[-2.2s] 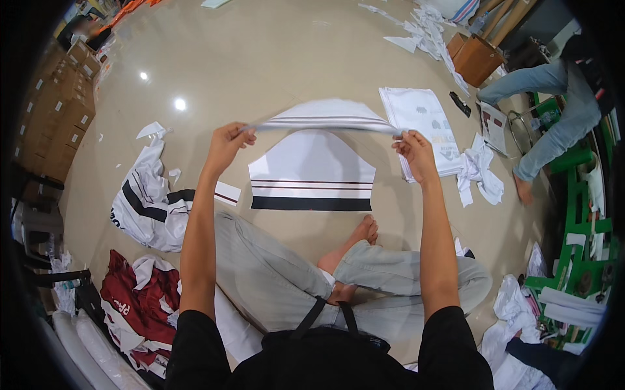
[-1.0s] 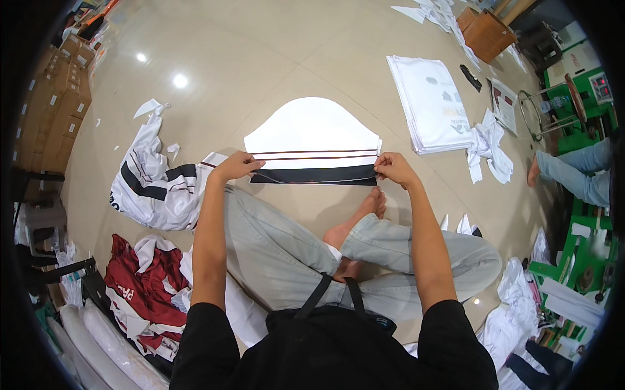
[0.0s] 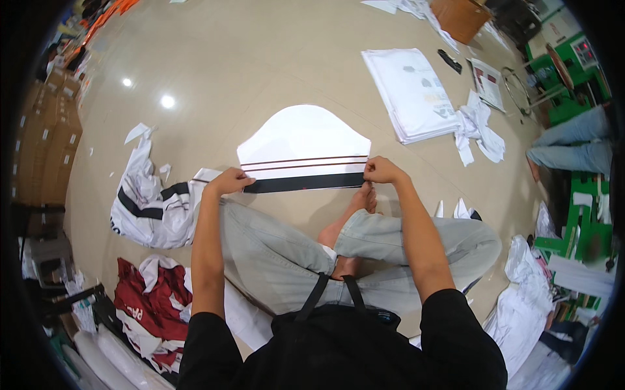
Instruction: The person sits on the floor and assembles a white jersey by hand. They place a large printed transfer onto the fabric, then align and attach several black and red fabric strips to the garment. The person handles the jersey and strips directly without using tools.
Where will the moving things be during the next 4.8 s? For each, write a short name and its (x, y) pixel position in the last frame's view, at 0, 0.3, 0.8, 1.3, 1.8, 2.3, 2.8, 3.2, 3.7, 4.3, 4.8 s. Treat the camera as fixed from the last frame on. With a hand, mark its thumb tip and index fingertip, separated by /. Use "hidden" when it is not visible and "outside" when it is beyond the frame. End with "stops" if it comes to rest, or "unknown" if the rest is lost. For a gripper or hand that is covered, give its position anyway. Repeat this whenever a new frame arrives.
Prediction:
white sleeve panel with black band and red stripes: hidden hidden hidden (495, 250) (515, 187) (438, 135) (350, 158) (330, 166) (290, 135) (282, 123) (283, 142)
left hand: (254, 181)/(244, 186) (245, 175)/(243, 154) (234, 174)/(228, 148) (249, 164)/(241, 144) (491, 197)/(502, 168) (453, 96)/(444, 98) (303, 166)/(294, 155) (232, 162)/(227, 166) (210, 120)/(209, 122) (227, 160)/(228, 164) (238, 177)/(232, 186)
right hand: (366, 175)/(370, 175) (383, 157)/(387, 155) (489, 253)/(489, 256) (508, 242)/(507, 241) (556, 184)/(552, 164) (499, 123)/(502, 121) (439, 126)/(433, 123) (411, 147)/(409, 138) (354, 90)/(356, 91) (347, 137)/(347, 140) (348, 159)/(345, 157)

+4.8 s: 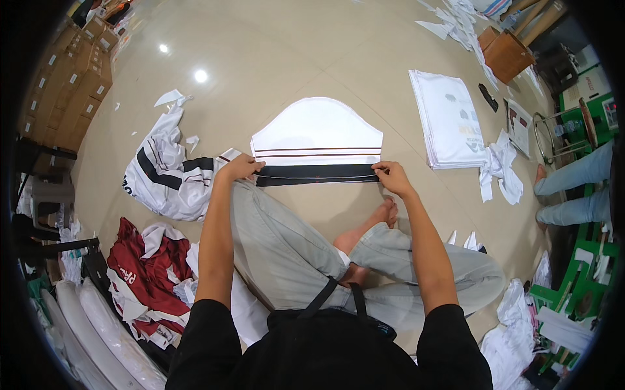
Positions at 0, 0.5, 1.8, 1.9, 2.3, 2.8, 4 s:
white sleeve panel with black band and red stripes: (317, 139) (317, 145) (302, 133) stops
white sleeve panel with black band and red stripes: hidden hidden (479, 291) (507, 293) (548, 279) (501, 230) (462, 201)
left hand: (265, 164)/(257, 172) (264, 170)/(255, 178) (260, 147)/(252, 152) (298, 143)/(291, 144) (533, 255)/(557, 217) (536, 192)/(531, 186) (470, 160)/(473, 156)
right hand: (377, 171)/(374, 169) (376, 176)/(373, 173) (494, 288)/(492, 287) (518, 294)/(515, 292) (567, 266)/(560, 257) (499, 228)/(520, 217) (466, 189)/(463, 180)

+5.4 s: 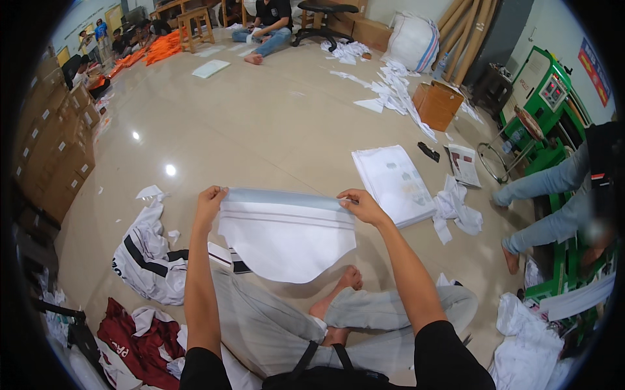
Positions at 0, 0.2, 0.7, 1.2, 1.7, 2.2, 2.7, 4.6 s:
white sleeve panel with black band and red stripes: (287, 232) (277, 207) (274, 197) (283, 227) (281, 232) (283, 235) (284, 235) (277, 236)
left hand: (226, 189)/(224, 195) (219, 179)/(217, 188) (219, 219)/(220, 217) (235, 261)/(234, 261) (232, 267)/(231, 265) (233, 258)/(231, 259) (227, 236)/(223, 234) (223, 227)/(218, 222)
right hand: (341, 202)/(341, 200) (333, 184)/(337, 182) (335, 215)/(333, 211) (335, 250)/(334, 247) (336, 254)/(334, 250) (339, 254)/(336, 251) (343, 248)/(342, 244) (473, 312)/(478, 308)

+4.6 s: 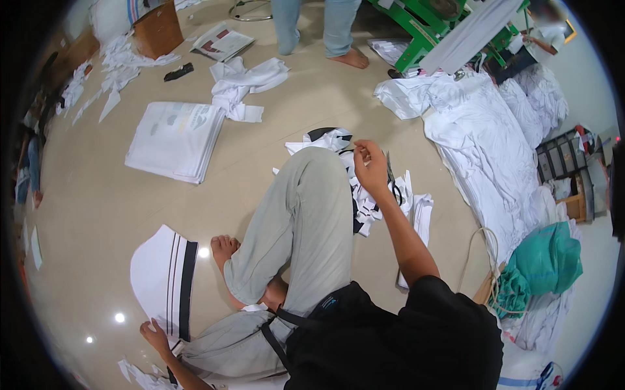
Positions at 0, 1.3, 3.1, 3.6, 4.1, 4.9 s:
white sleeve panel with black band and red stripes: hidden (325, 128) (157, 222) (173, 256) (129, 251) (172, 265)
left hand: (152, 320)/(148, 322) (174, 238)/(169, 231) (145, 331)/(138, 328) (138, 327)/(136, 327) (119, 328)/(119, 324) (180, 326)/(184, 329)
right hand: (349, 152)/(350, 144) (336, 106)/(339, 111) unknown

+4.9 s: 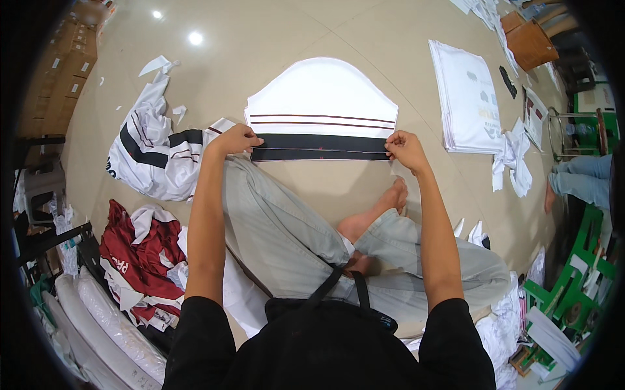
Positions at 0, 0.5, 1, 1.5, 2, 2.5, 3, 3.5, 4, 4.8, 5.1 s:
white sleeve panel with black band and red stripes: (322, 107) (322, 114) (317, 116) (309, 108) stops
white sleeve panel with black band and red stripes: hidden hidden hidden hidden (507, 295) (589, 266) (491, 141) (388, 143) (376, 152) (357, 247) (370, 227)
left hand: (262, 142)/(255, 144) (263, 151)/(253, 154) (246, 152)/(236, 156) (249, 143)/(238, 147) (323, 112)/(318, 108) (552, 246)/(564, 216) (437, 108)/(455, 123) (376, 108)/(415, 120) (348, 122)/(387, 138) (409, 259)/(399, 219) (422, 267)/(406, 217)
right hand: (388, 145)/(388, 144) (387, 154)/(388, 152) (401, 143)/(404, 141) (483, 281)/(481, 286) (529, 296)/(529, 292) unknown

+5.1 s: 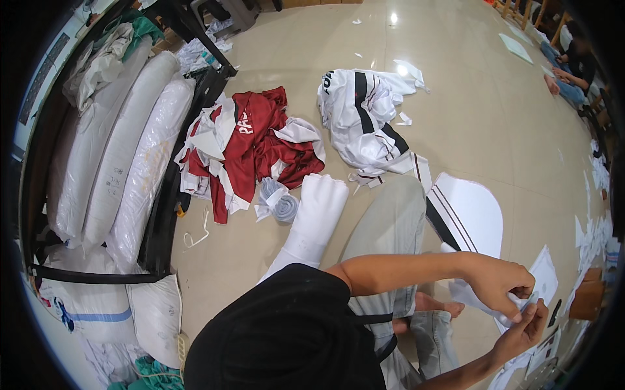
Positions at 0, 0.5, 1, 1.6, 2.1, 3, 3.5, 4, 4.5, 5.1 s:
white sleeve panel with black band and red stripes: (478, 300) (474, 310) (483, 278) (471, 241) (456, 241) (493, 203) (466, 217) (463, 222) (458, 223) (458, 208)
left hand: (512, 322)/(513, 301) (545, 305)/(547, 292) (554, 257)/(558, 244) (520, 186)/(519, 180) (473, 161)/(467, 162) (461, 162)/(456, 164) (434, 189)/(425, 189) (430, 197)/(420, 194) (425, 196)/(414, 192) (416, 178)/(403, 176)
right hand: (533, 310)/(530, 306) (501, 315)/(502, 310) (486, 326)/(488, 322) (489, 331)/(486, 327) (508, 307)/(511, 302) (518, 272)/(514, 267) (480, 276)/(480, 274) (472, 284)/(473, 283) (469, 281)/(469, 281) outside

